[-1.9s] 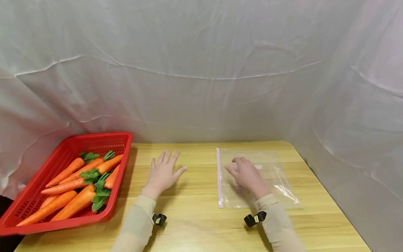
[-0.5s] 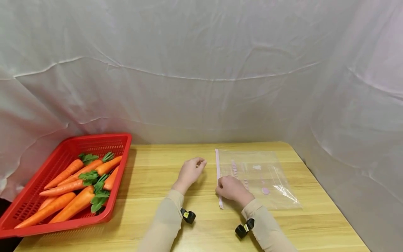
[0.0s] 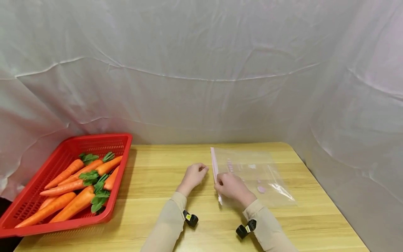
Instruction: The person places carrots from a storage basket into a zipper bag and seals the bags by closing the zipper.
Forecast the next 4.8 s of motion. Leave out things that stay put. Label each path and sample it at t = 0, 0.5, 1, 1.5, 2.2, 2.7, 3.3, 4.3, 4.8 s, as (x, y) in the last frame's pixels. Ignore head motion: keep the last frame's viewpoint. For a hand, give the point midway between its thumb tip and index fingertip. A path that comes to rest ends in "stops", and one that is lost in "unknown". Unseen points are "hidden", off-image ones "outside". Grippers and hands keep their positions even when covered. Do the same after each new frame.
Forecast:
clear zipper bag with pink seal: (251, 177) (245, 175) (242, 169) (238, 165) (244, 170) (249, 169) (246, 166) (233, 168) (233, 171)
left hand: (209, 168) (212, 174) (211, 175) (207, 172) (220, 178) (218, 178) (209, 172) (202, 165) (191, 158)
right hand: (220, 185) (220, 183) (225, 173) (244, 164) (249, 159) (246, 159) (265, 155) (233, 151) (230, 152)

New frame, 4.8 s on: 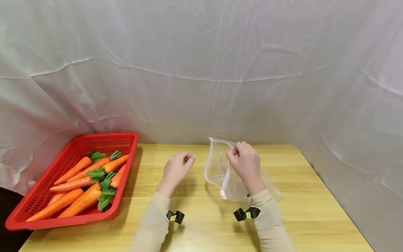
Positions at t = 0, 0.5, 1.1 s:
left hand: (196, 159) (172, 156) (133, 158)

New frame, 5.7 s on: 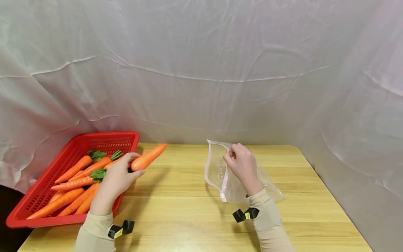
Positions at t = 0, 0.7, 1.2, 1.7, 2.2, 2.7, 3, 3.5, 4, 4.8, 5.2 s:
orange carrot with green leaves: hidden (187, 167) (200, 177) (206, 181) (214, 179) (218, 176) (216, 175) (220, 175) (228, 179) stops

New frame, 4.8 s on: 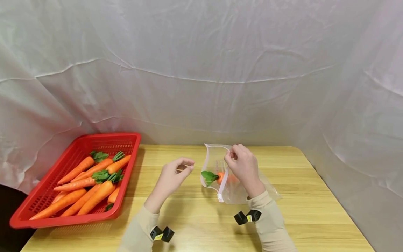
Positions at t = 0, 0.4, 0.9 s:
left hand: (195, 165) (174, 165) (151, 164)

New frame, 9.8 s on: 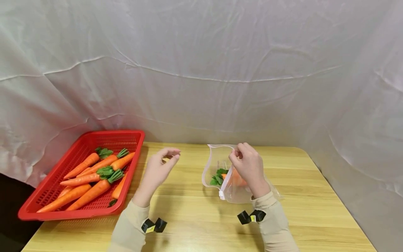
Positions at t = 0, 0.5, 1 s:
left hand: (181, 154) (153, 151) (134, 145)

